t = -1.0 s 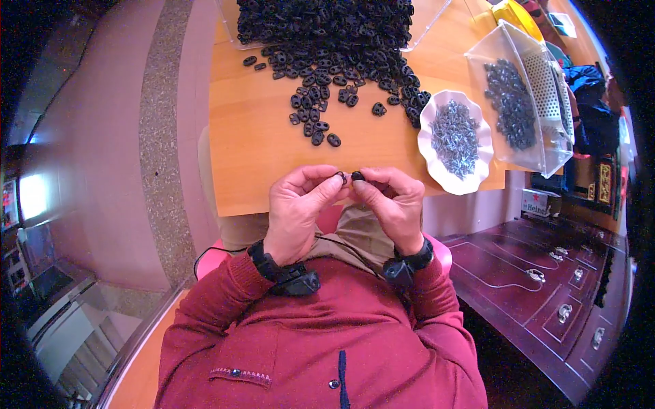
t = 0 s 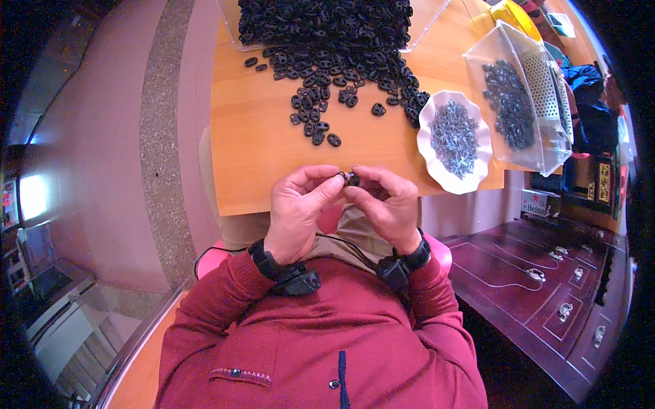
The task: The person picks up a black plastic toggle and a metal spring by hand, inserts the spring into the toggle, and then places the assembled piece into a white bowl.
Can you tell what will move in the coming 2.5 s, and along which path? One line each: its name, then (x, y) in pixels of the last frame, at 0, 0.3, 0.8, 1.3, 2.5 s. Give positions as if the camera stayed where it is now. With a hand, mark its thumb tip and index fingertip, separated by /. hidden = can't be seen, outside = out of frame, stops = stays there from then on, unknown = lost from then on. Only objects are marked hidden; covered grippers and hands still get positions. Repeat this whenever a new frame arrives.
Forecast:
black oval toggle housing: (353, 179) (353, 179) (360, 175) (366, 175) (366, 173)
right hand: (350, 191)/(355, 172) (351, 190)/(356, 174) (355, 187)/(357, 168) (359, 186)/(362, 167) (368, 182)/(367, 172)

